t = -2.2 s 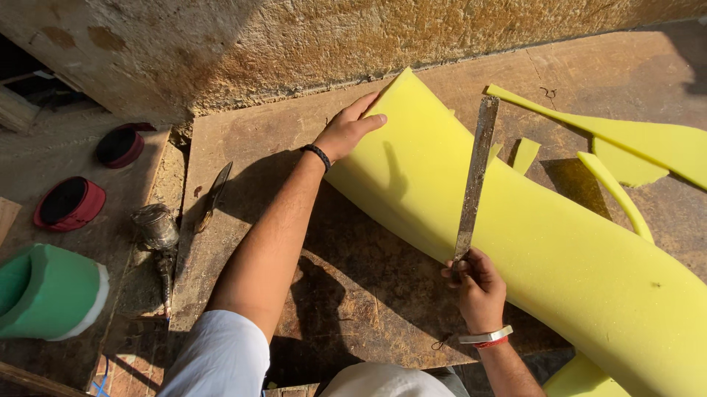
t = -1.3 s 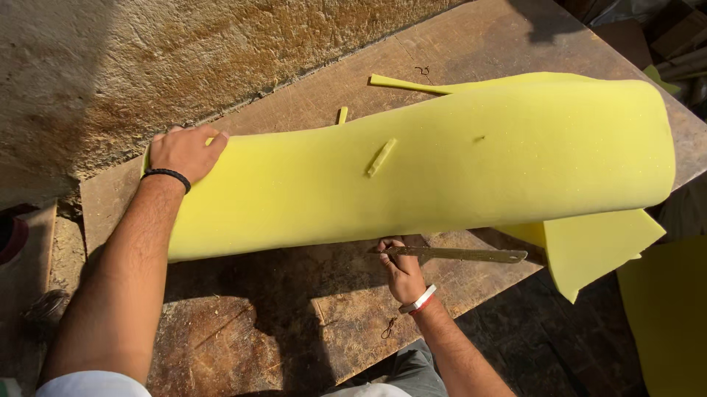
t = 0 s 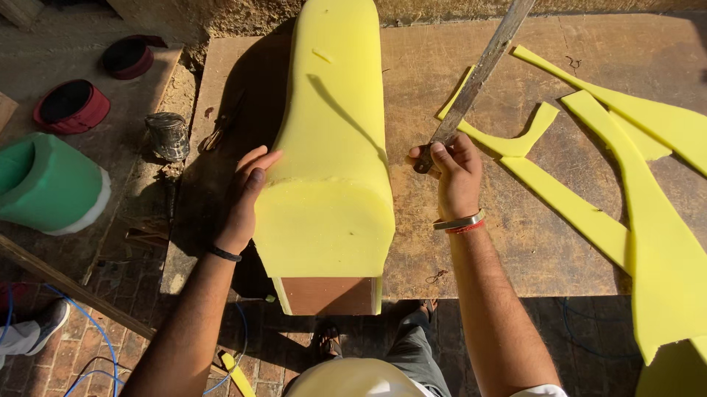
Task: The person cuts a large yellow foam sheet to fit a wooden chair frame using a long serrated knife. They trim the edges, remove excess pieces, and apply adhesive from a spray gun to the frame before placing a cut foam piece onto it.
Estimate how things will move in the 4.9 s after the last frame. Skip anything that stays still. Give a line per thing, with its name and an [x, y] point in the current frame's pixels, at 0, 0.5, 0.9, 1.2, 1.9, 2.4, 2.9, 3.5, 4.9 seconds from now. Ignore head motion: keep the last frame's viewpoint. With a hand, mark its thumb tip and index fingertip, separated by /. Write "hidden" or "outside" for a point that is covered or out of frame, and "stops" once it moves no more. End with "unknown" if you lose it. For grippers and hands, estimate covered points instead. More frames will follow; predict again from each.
wooden frame covered in yellow foam: [329, 154] [322, 171] stops
long serrated metal blade: [477, 79] [359, 212] [318, 257] [306, 264] [315, 289] [396, 276] [382, 246] [380, 295] [371, 211]
left hand: [264, 166]/[280, 147] [286, 203]/[280, 155] [287, 203]/[287, 153] [285, 205]/[286, 154] [290, 206]/[289, 154] [388, 203]/[390, 166] [378, 203]/[384, 164] [371, 191]/[381, 154] [310, 202]/[331, 148]
right hand: [439, 142]/[436, 137] [329, 283]/[342, 263] [309, 314]/[319, 291] [301, 310]/[310, 289] [308, 331]/[318, 313] [377, 322]/[392, 308] [370, 296]/[385, 279] [376, 335]/[385, 319] [443, 223]/[429, 217]

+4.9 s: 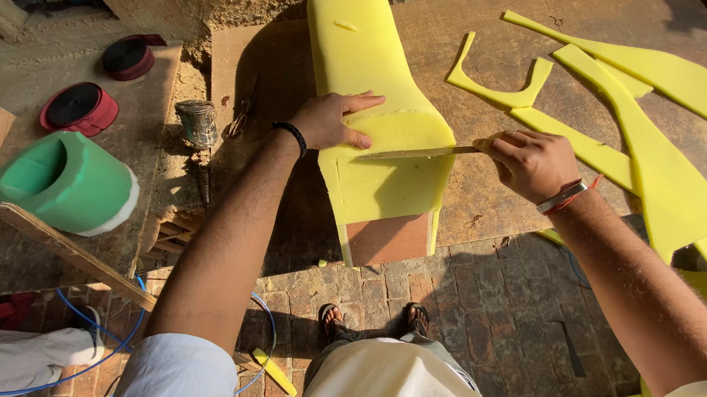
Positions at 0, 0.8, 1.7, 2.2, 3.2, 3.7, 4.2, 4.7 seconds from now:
long serrated metal blade: [425, 152] [486, 156] [436, 198] [432, 204] [434, 211] [462, 233] [442, 243] [444, 229]
squarish yellow foam piece: hidden hidden [375, 192] [374, 191] [374, 238] [386, 321] [281, 294] [281, 294]
left hand: [368, 152]/[380, 100] [362, 145]/[365, 109] [411, 185]/[410, 162] [414, 182]/[414, 167] [391, 272]/[396, 264] [398, 333]/[406, 310] [351, 164]/[337, 152] [341, 159]/[329, 157]
right hand: [497, 149]/[483, 146] [544, 176]/[542, 168] [445, 247]/[449, 234] [436, 251]/[440, 236] [439, 257]/[440, 245] [450, 286]/[455, 272] [438, 295]/[442, 282] [454, 279]/[453, 267]

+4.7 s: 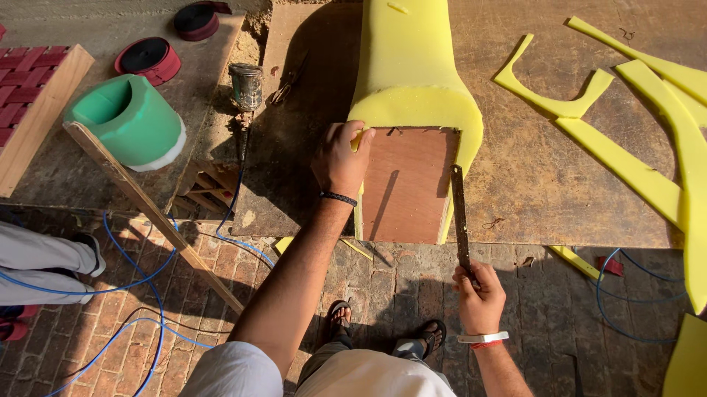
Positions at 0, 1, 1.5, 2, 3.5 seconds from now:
long serrated metal blade: [461, 223] [430, 211] [443, 201] [509, 91] [517, 101]
left hand: [371, 132]/[359, 128] [368, 148]/[363, 147] [372, 224]/[369, 224] [380, 123]/[370, 82] [369, 145]/[361, 89]
right hand: [461, 274]/[463, 261] [430, 261]/[430, 253] [437, 249]/[439, 243] [462, 158]/[491, 151] [462, 157]/[481, 130]

